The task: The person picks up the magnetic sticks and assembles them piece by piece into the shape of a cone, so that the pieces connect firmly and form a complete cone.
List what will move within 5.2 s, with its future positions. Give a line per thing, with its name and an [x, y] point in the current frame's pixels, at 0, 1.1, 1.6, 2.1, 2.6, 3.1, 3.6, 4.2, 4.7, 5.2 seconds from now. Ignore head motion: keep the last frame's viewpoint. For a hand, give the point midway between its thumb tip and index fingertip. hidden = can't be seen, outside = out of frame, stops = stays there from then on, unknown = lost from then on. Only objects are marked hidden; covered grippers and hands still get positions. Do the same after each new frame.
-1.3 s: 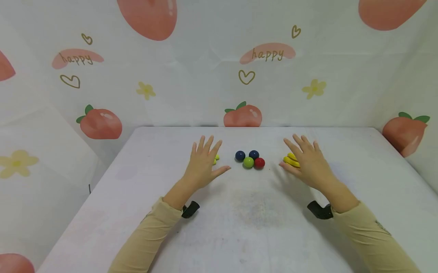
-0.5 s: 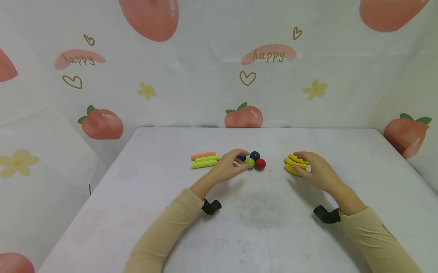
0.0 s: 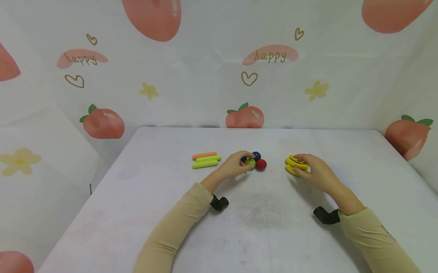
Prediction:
green ball: [250, 164] [247, 171] [247, 176] [247, 181] [247, 183] [248, 183] [249, 184] [252, 184] [259, 186] [262, 188]
curved yellow stick: [291, 170] [294, 171] [289, 175] [274, 181] [267, 187] [266, 188] [267, 189] [263, 199] [259, 205] [259, 203]
left hand: [252, 163] [248, 171] [246, 177] [246, 182] [247, 184] [247, 185] [249, 184] [252, 183] [255, 186] [252, 209]
right hand: [294, 165] [292, 172] [286, 177] [270, 182] [262, 186] [261, 187] [260, 188] [257, 190] [258, 188] [262, 190]

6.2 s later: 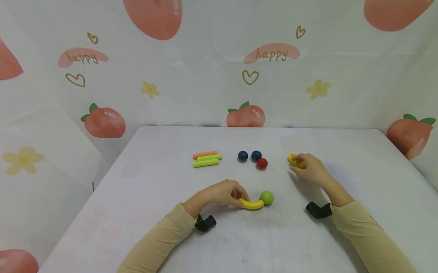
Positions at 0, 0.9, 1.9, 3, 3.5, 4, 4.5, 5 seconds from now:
green ball: [267, 198] [266, 198] [266, 198] [267, 201] [269, 201] [272, 200] [274, 198] [276, 195]
curved yellow stick: [252, 206] [250, 206] [250, 206] [252, 208] [254, 208] [259, 210] [265, 210] [272, 210]
curved yellow stick: [296, 164] [296, 168] [287, 172] [272, 183] [270, 183] [266, 183] [262, 183] [261, 182]
left hand: [244, 207] [242, 207] [242, 207] [243, 208] [246, 208] [250, 212] [256, 214] [248, 185]
right hand: [290, 165] [295, 171] [284, 168] [268, 180] [263, 184] stops

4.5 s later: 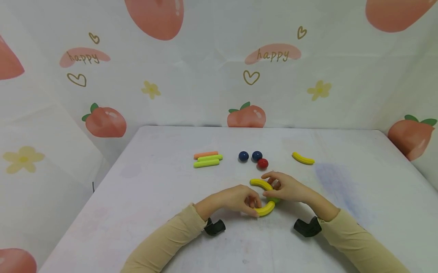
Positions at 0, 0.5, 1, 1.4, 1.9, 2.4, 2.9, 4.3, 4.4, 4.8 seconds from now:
curved yellow stick: [266, 210] [272, 210] [272, 210] [273, 210] [273, 210] [273, 210] [275, 211] [272, 212] [271, 212] [265, 216]
dark blue ball: [244, 156] [244, 156] [244, 156] [244, 157] [242, 163] [241, 170] [242, 176] [245, 186] stops
left hand: [257, 214] [248, 185] [243, 156] [245, 159] [245, 164] [244, 170] [244, 177] [247, 187] stops

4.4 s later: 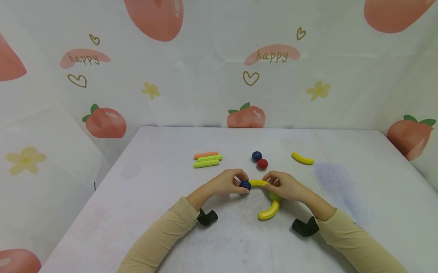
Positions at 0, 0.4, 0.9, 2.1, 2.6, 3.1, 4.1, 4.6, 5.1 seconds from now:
green ball: [275, 196] [274, 199] [270, 208] [259, 219] [257, 214] [256, 207] [240, 207] stops
curved yellow stick: [270, 212] [265, 216] [254, 218] [240, 215] [241, 207] [242, 198] [240, 189] stops
curved yellow stick: [261, 183] [261, 185] [265, 191] [267, 204] [270, 203] [271, 200] [259, 210] stops
dark blue ball: [245, 186] [246, 185] [248, 183] [260, 186] [266, 185] [270, 183] [270, 196] stops
left hand: [246, 188] [247, 187] [248, 185] [258, 185] [249, 184] [241, 189] stops
right hand: [263, 185] [262, 188] [262, 191] [258, 190] [263, 190] [268, 186] [272, 191] [291, 160] [296, 159]

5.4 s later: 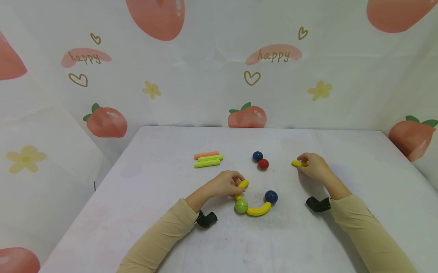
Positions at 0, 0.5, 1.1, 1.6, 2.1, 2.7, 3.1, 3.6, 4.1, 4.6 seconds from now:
curved yellow stick: [300, 164] [298, 162] [291, 168] [286, 171] [280, 176] [277, 180] [275, 183] [272, 184] [268, 185] [267, 183]
right hand: [297, 164] [296, 162] [287, 164] [282, 165] [276, 169] [271, 174] [268, 182] [265, 183] [260, 187] [260, 189]

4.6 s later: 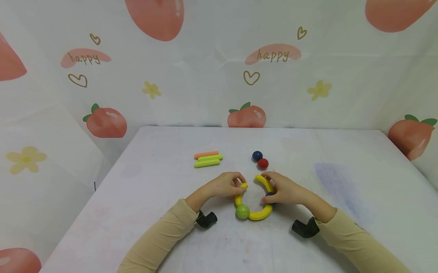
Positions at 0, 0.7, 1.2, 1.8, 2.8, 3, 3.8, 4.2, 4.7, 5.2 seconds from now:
green ball: [242, 212] [263, 216] [269, 215] stops
curved yellow stick: [239, 194] [247, 205] [252, 208] stops
curved yellow stick: [262, 215] [280, 210] [284, 208] stops
dark blue ball: [269, 197] [278, 190] [281, 188] stops
red ball: [263, 164] [263, 164] [263, 164] [263, 164] [261, 168] [259, 169] [250, 178] [247, 182] [248, 187] [249, 189]
left hand: [243, 189] [247, 197] [247, 189] [258, 166] [263, 170] [260, 170] [249, 179] [247, 183] [248, 189] [249, 189]
right hand: [260, 189] [268, 187] [270, 187] [269, 188] [269, 188] [268, 188] [269, 185] stops

